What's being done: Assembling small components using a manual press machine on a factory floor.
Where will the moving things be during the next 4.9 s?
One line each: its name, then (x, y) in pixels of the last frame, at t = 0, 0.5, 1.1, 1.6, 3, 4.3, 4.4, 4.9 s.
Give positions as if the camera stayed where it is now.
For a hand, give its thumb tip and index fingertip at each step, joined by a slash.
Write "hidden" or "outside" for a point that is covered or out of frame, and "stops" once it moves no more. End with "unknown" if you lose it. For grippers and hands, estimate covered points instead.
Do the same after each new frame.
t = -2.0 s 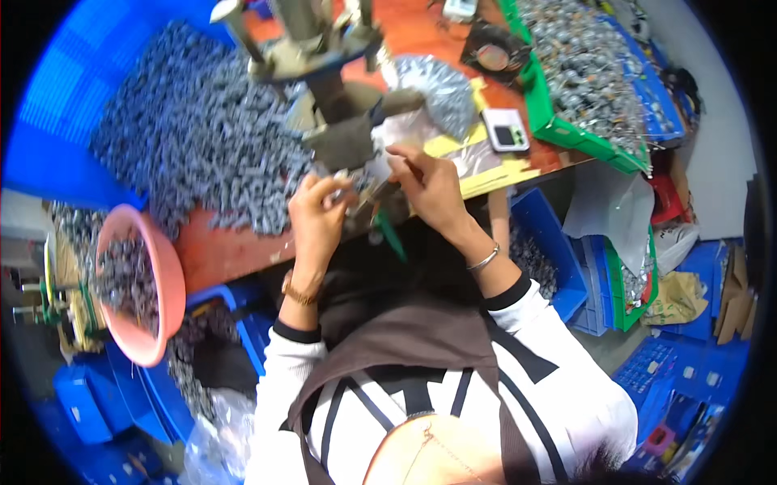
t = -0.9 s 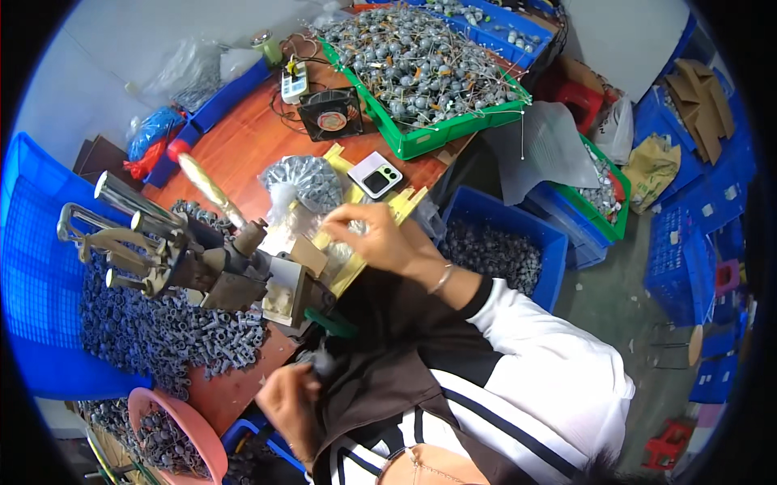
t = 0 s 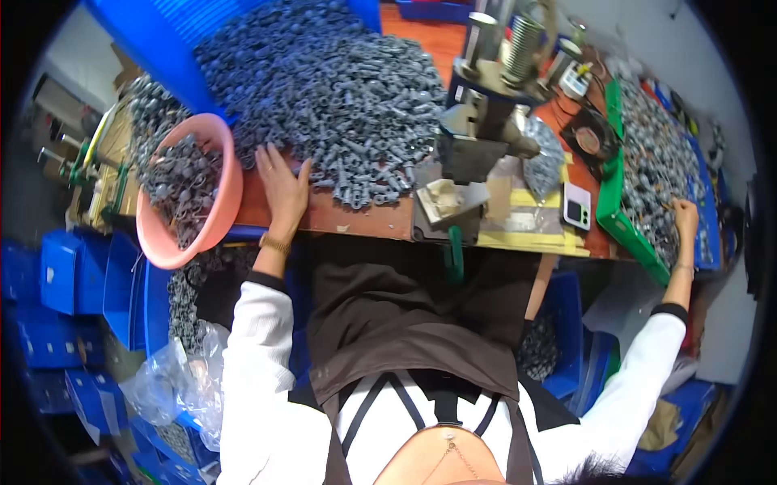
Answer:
gray ball with wire lead: hidden hidden hidden hidden (570, 283) (395, 228) (401, 223) (402, 234)
gray plastic tubular housing: hidden hidden hidden hidden hidden (375, 198) (378, 197) (405, 232)
left hand: (308, 161)/(270, 143) (268, 116)/(247, 109) (263, 118)/(248, 117) (265, 152)/(245, 140) (278, 177)/(272, 160) (361, 210)/(357, 191) (364, 213)/(362, 195) (401, 245)/(406, 224)
right hand: (677, 195)/(677, 202) (688, 181)/(690, 187) (713, 158)/(709, 161) (707, 149)/(704, 151) (632, 263)/(613, 279) (404, 235)/(419, 251) (408, 236)/(423, 251) (414, 234)/(410, 253)

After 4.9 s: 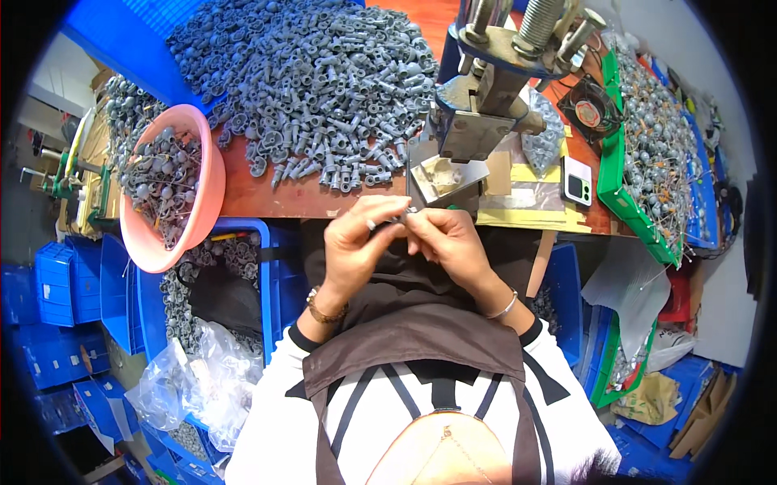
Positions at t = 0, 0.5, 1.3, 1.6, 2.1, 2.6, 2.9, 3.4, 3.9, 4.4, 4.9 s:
gray ball with wire lead: (401, 217) (376, 220) (403, 281) (385, 285) (396, 274) (395, 237) (397, 240) (404, 224) (430, 194) (428, 192) (429, 186)
gray plastic tubular housing: (403, 215) (422, 225) (438, 233) (426, 248) (441, 238) (444, 220) (447, 221) (433, 217) (436, 184) (437, 189) (436, 173)
gray plastic rounded cap: hidden hidden (266, 145) (385, 163) (456, 171) stops
left hand: (399, 229)/(405, 206) (269, 190)/(278, 163) (281, 162)/(280, 150) (369, 179)/(372, 165) (446, 186)/(450, 177) (373, 170)/(381, 149) (441, 182)/(436, 161) (406, 220)/(405, 193) (432, 196)/(431, 184) (429, 194)/(430, 187) (433, 185)/(435, 170)
right hand: (413, 216)/(409, 236) (431, 214)/(426, 212) (443, 226)/(425, 217) (431, 247)/(414, 242) (453, 231)/(429, 228) (451, 217)/(433, 212) (452, 218)/(436, 214) (437, 217)/(433, 198) (449, 196)/(452, 178) (450, 201)/(450, 187) (448, 192)/(455, 192)

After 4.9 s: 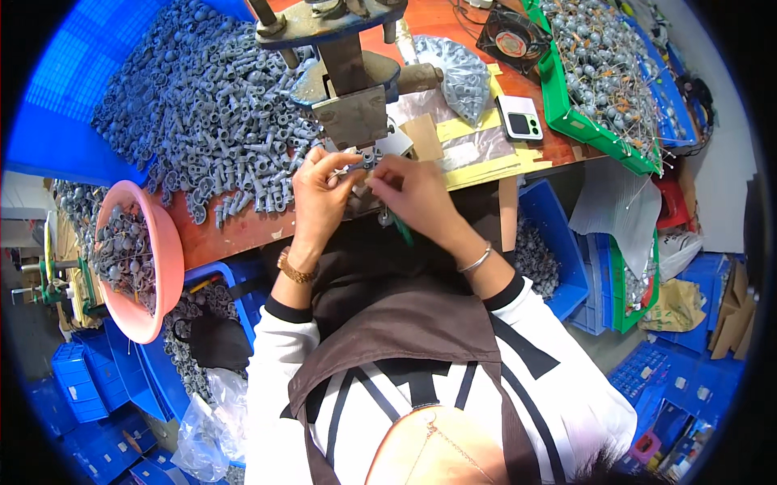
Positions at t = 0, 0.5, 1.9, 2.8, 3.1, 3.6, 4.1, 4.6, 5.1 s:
press lever with red knob: (404, 40) (393, 6) (408, 43) stops
gray ball with wire lead: (359, 177) (343, 169) hidden hidden hidden hidden hidden hidden hidden
gray ball with wire lead: hidden hidden hidden (423, 256) (315, 262) (329, 256) (339, 233) (347, 229) (345, 252)
left hand: (363, 174)/(359, 159) (362, 170)/(359, 156) (253, 259)/(260, 255) (263, 209)/(268, 198) (272, 203)/(278, 194) (290, 229)/(295, 225) (224, 220)/(215, 209) (208, 203)/(196, 215) (193, 228)/(195, 217)
right hand: (380, 176)/(387, 174) outside (663, 30)/(653, 20) (456, 278)/(456, 287) (354, 267)/(356, 263) (356, 258)/(354, 257) (359, 247)/(356, 253) (361, 243)/(350, 249) (369, 262)/(355, 268)

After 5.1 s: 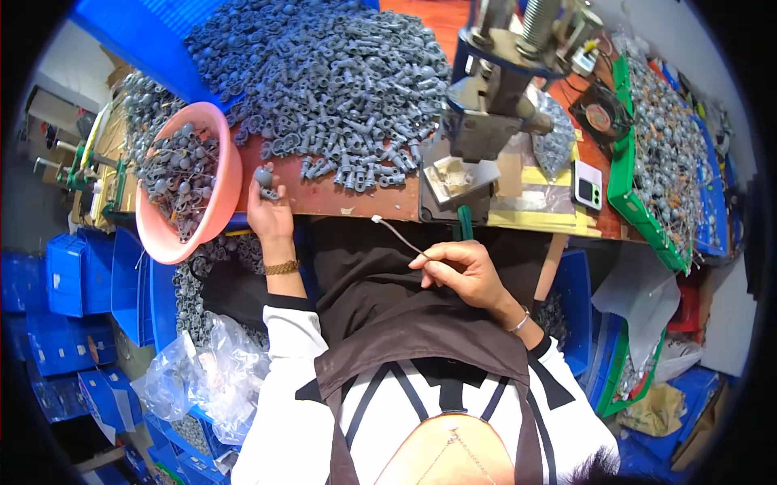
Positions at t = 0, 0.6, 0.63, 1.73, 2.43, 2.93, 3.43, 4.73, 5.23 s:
gray ball with wire lead: (413, 246) (410, 257) (411, 257) (413, 224) (415, 229) (460, 217) (440, 181) (461, 257) hidden
gray plastic rounded cap: (265, 179) (462, 174) (463, 174) (461, 173) (461, 173) (461, 173) (461, 173) (460, 258) hidden
gray plastic tubular housing: hidden hidden hidden (389, 198) (418, 220) (467, 199) (449, 173) (436, 248) hidden
left hand: (257, 177)/(262, 167) (456, 184)/(450, 161) (456, 184)/(449, 161) (385, 172)/(402, 145) (416, 236)/(433, 217) (379, 189)/(354, 156) (443, 180)/(439, 168) (410, 235)/(422, 254) (239, 167)/(229, 153)
right hand: (431, 262)/(417, 264) (434, 274)/(422, 275) (434, 274)/(422, 275) (426, 230)/(427, 253) (417, 221)/(408, 245) (453, 197)/(452, 198) (454, 189)/(467, 169) (662, 157)/(654, 157) (705, 150)/(700, 140)

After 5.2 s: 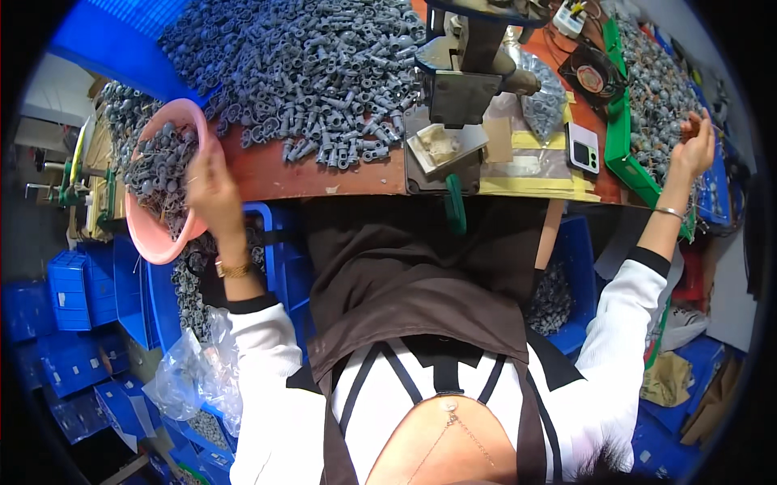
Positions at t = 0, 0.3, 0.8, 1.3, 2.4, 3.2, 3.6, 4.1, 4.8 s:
gray ball with wire lead: hidden hidden (664, 176) (437, 227) (387, 179) (419, 196) (372, 168) (425, 185) (420, 154)
gray plastic rounded cap: hidden (255, 132) (363, 133) (443, 142) stops
gray plastic tubular housing: hidden hidden hidden hidden (349, 144) (413, 185) (399, 188) (424, 178) (435, 141)
left hand: (221, 157)/(209, 144) (258, 139)/(253, 123) (363, 143)/(353, 122) (415, 139)/(402, 111) (358, 130)/(354, 138) (403, 181)/(407, 163) (347, 149)/(372, 148) (421, 182)/(415, 150) (427, 154)/(427, 140)
right hand: (707, 118)/(702, 107) (702, 119)/(694, 110) (708, 185)/(695, 154) (444, 267)/(449, 283) (400, 188)/(405, 215) (432, 170)/(412, 178) (419, 173)/(400, 167) (437, 167)/(429, 161) (447, 170)/(457, 143)

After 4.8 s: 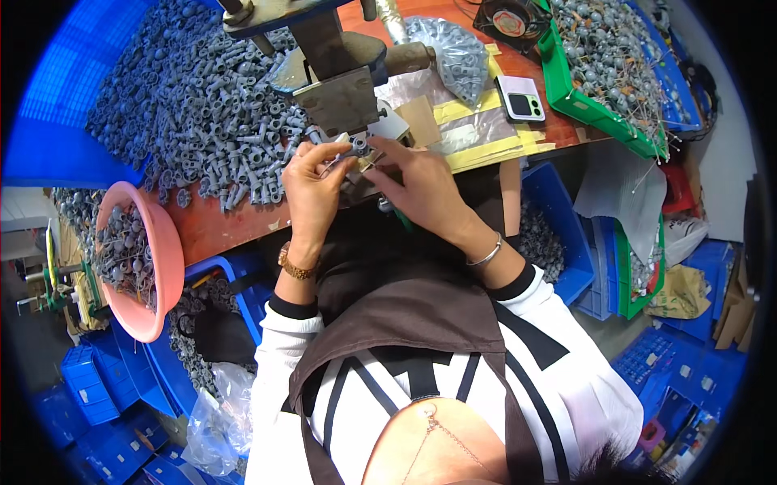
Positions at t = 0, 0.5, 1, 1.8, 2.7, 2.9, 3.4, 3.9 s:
press lever with red knob: (390, 17) outside (390, 2) stops
gray ball with wire lead: hidden hidden hidden (620, 61) (568, 181) (441, 264) (321, 280) (332, 267)
gray plastic rounded cap: hidden hidden hidden hidden (211, 187) (208, 186) (206, 192) (365, 141)
left hand: (354, 161)/(349, 147) (351, 163)/(346, 150) (350, 176)/(345, 174) (120, 250)/(124, 231) (205, 201)/(195, 194) (214, 187)/(204, 183) (204, 206)/(201, 186) (375, 153)/(364, 136)
right hand: (377, 172)/(379, 141) outside (558, 78)/(562, 57) (622, 54)/(611, 54) (612, 167)/(592, 159) (465, 267)/(454, 274) (356, 303)/(349, 304) (366, 294)/(359, 295)

